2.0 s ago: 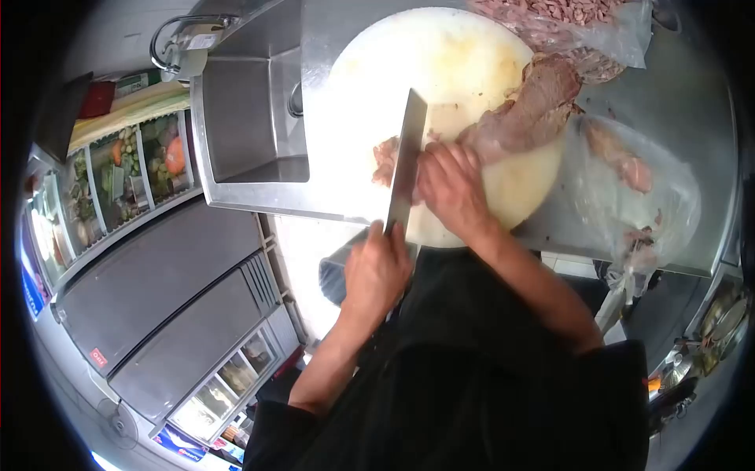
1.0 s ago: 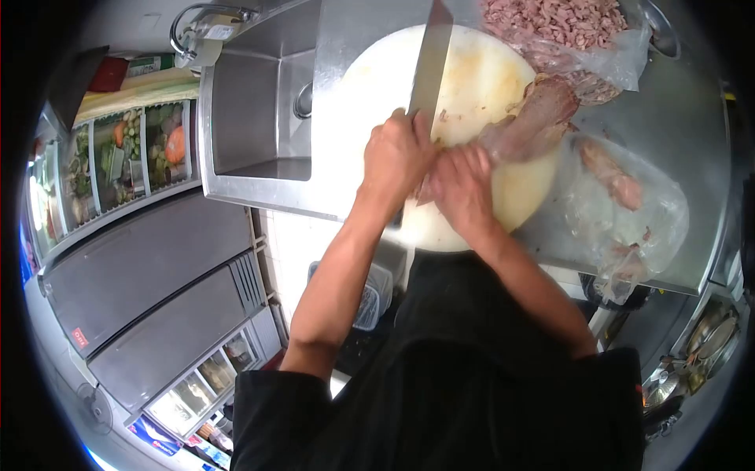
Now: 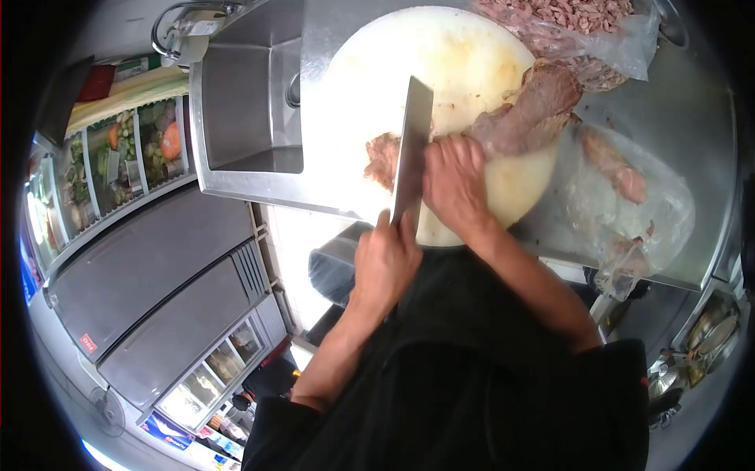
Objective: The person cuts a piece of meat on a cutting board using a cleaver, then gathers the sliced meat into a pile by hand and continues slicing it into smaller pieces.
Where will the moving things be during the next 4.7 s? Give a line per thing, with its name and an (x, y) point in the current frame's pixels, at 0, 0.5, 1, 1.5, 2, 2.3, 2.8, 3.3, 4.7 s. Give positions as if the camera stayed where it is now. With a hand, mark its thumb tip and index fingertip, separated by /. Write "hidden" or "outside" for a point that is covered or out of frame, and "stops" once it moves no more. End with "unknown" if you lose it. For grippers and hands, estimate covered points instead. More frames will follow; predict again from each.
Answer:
steel cleaver: (412, 153) (322, 109) (315, 176) (290, 176) (296, 145) (285, 150) (378, 173) (385, 162) (413, 103)
large piece of cooked meat: (533, 113) (533, 113) (533, 113) (533, 113) (533, 113) (533, 113) (505, 122) (504, 137) (506, 139)
pile of sliced meat: (382, 160) (384, 174) (356, 172) (366, 156) (365, 154) (371, 148) (374, 141) stops
left hand: (408, 215)/(399, 225) (326, 147)/(338, 177) (321, 214)/(336, 224) (296, 212)/(317, 215) (305, 174)/(327, 184) (296, 182)/(318, 189) (369, 225)/(368, 239) (373, 221)/(365, 235) (395, 155)/(384, 167)
right hand: (425, 168)/(427, 153) (426, 168)/(418, 138) (387, 163)/(375, 138) (343, 150)/(339, 126) (351, 157)/(353, 148) (375, 142)/(366, 123) (465, 173)/(451, 149) (427, 163)/(430, 151) (419, 160)/(426, 152)

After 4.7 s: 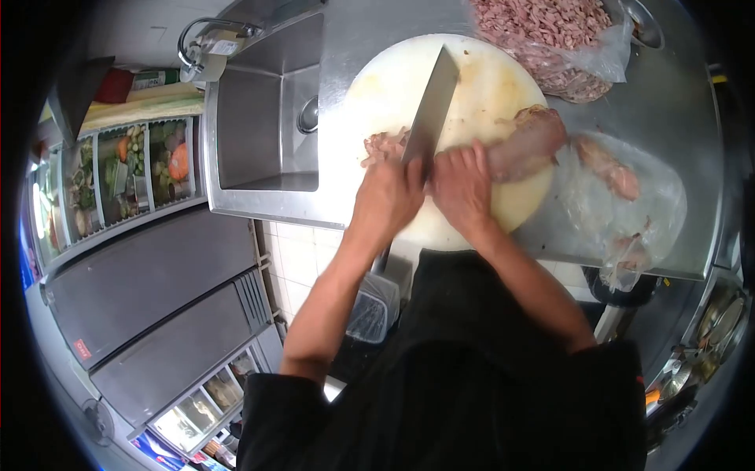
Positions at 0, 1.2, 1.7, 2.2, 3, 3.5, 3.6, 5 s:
steel cleaver: (429, 115) (445, 95) (437, 151) (436, 156) (447, 141) (442, 157) (448, 136) (460, 129)
large piece of cooked meat: (507, 153) (516, 147) (514, 146) (517, 145) (519, 145) (522, 144) stops
left hand: (415, 160)/(403, 173) (436, 143)/(423, 159) (425, 204)/(414, 213) (419, 212)/(405, 223) (434, 197)/(423, 203) (427, 211)/(415, 221) (436, 188)/(426, 194) (447, 188)/(435, 193)
right hand: (433, 170)/(439, 163) (457, 161)/(460, 155) (456, 160)/(460, 157) (454, 162)/(458, 157) (454, 158)/(458, 155) (455, 160)/(461, 155) (456, 160)/(461, 157) (471, 160)/(478, 147)

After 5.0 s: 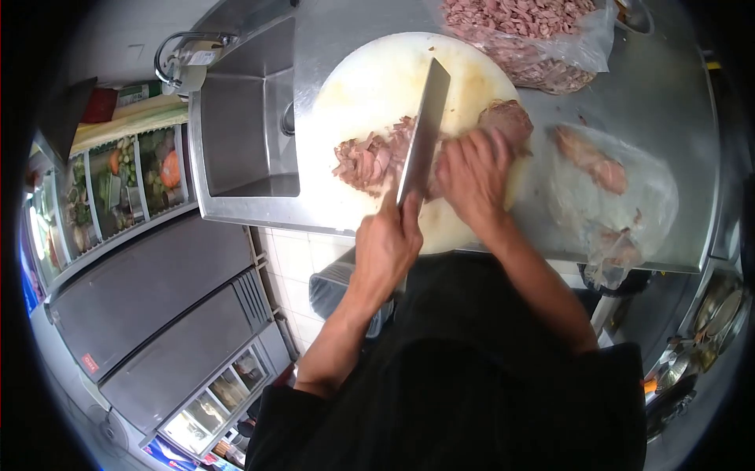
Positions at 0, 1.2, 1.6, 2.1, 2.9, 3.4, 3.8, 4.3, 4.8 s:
steel cleaver: (423, 134) (411, 94) (427, 152) (426, 171) (434, 116) (434, 127) (443, 145) (440, 66) (437, 161)
large piece of cooked meat: (493, 137) (482, 147) (483, 146) (489, 140) (489, 139) (488, 139) (490, 137) stops
left hand: (412, 196)/(401, 200) (406, 152)/(396, 161) (419, 218)/(406, 231) (414, 237)/(402, 249) (430, 173)/(421, 187) (425, 189)/(415, 202) (431, 206)/(420, 217) (438, 115)/(426, 131) (428, 227)/(416, 239)
right hand: (441, 162)/(447, 149) (454, 157)/(460, 146) stops

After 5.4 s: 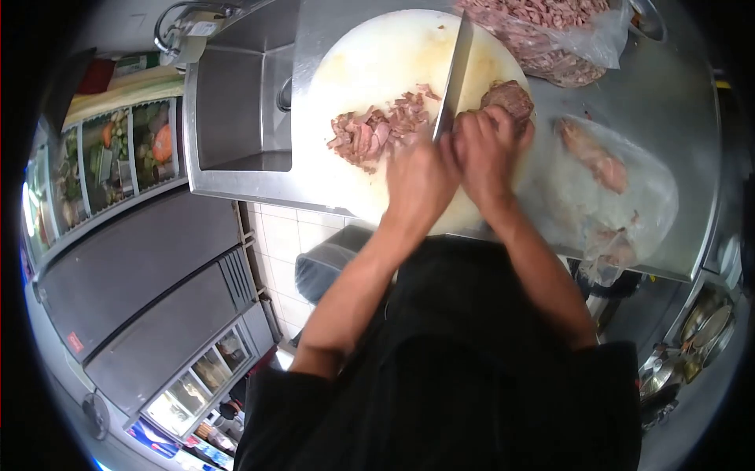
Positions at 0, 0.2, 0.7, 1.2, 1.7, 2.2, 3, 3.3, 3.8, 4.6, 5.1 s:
steel cleaver: (453, 80) (433, 45) (447, 117) (444, 141) (368, 54) (289, 194) (356, 166) (402, 141) (421, 126) (415, 114) (419, 136)
large piece of cooked meat: (498, 118) (497, 116) (497, 116) (498, 116) (487, 126) (483, 131) (468, 137) (458, 138) stops
left hand: (446, 138)/(433, 149) (427, 94)/(416, 112) (432, 186)/(419, 200) (436, 197)/(422, 200) (368, 100)/(373, 128) (297, 229)/(316, 242) (348, 219)/(352, 233) (387, 206)/(377, 220) (404, 188)/(392, 197) (400, 174)/(384, 192) (406, 191)/(393, 201)
right hand: (457, 136)/(461, 127) (460, 136)/(462, 126) (456, 138)/(463, 125) (455, 139)/(461, 130) (436, 141)/(440, 114) (369, 133)/(398, 98) (460, 128)/(462, 108) (438, 134)/(449, 111) (440, 132)/(447, 113) stops

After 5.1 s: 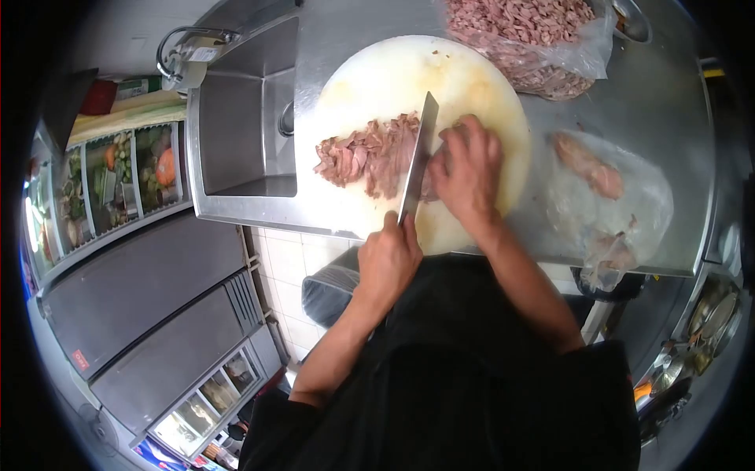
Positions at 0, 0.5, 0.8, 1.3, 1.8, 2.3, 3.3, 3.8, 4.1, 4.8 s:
steel cleaver: (419, 160) (420, 134) (429, 120) (431, 65) (432, 116) (435, 66) (433, 67) (435, 133) (430, 164) (434, 138)
left hand: (409, 214)/(397, 224) (410, 190)/(397, 210) (423, 182)/(412, 192) (426, 116)/(417, 136) (427, 172)/(415, 184) (429, 123)/(419, 141) (430, 122)/(423, 140) (429, 196)/(419, 209) (423, 217)/(413, 223) (430, 207)/(417, 218)
right hand: (442, 154)/(446, 137) (444, 154)/(446, 136) (444, 154)/(446, 136) (450, 150)/(450, 128) (450, 148)/(450, 130) (451, 153)/(449, 139) (452, 151)/(448, 136) (449, 153)/(447, 138) (451, 149)/(449, 132) (455, 142)/(455, 130)

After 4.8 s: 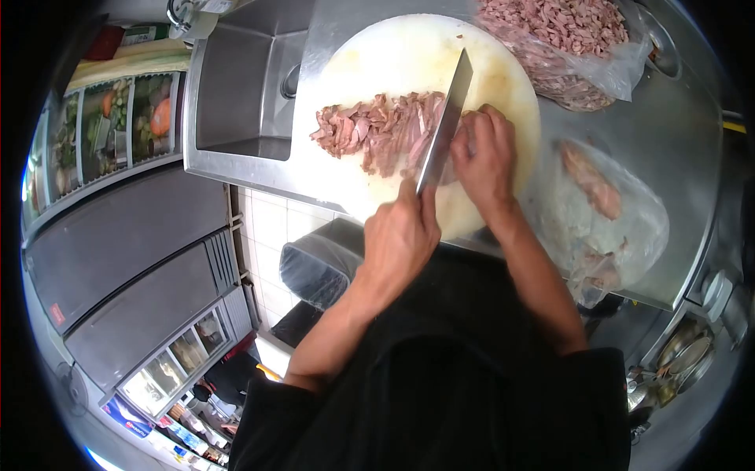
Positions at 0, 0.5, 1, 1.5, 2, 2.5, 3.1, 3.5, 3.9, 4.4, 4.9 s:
steel cleaver: (445, 124) (438, 137) (445, 69) (444, 148) (466, 63) (453, 118) (445, 150) (450, 51) (450, 136) (450, 142) (443, 66)
left hand: (428, 193)/(412, 203) (424, 199)/(411, 211) (435, 118)/(426, 139) (427, 213)/(412, 221) (459, 120)/(443, 118) (439, 188)/(422, 202) (432, 214)/(417, 221) (444, 103)/(429, 119) (434, 206)/(419, 219) (435, 206)/(421, 213) (439, 122)/(427, 143)
right hand: (464, 131)/(468, 119) (466, 129)/(466, 118) (469, 128)/(471, 119) (468, 128)/(469, 121) (468, 131)/(468, 121) (472, 126)/(473, 118) (470, 129)/(470, 121) (477, 127)/(475, 122) (475, 125)/(476, 119) (473, 127)/(473, 120) (480, 132)/(480, 123)

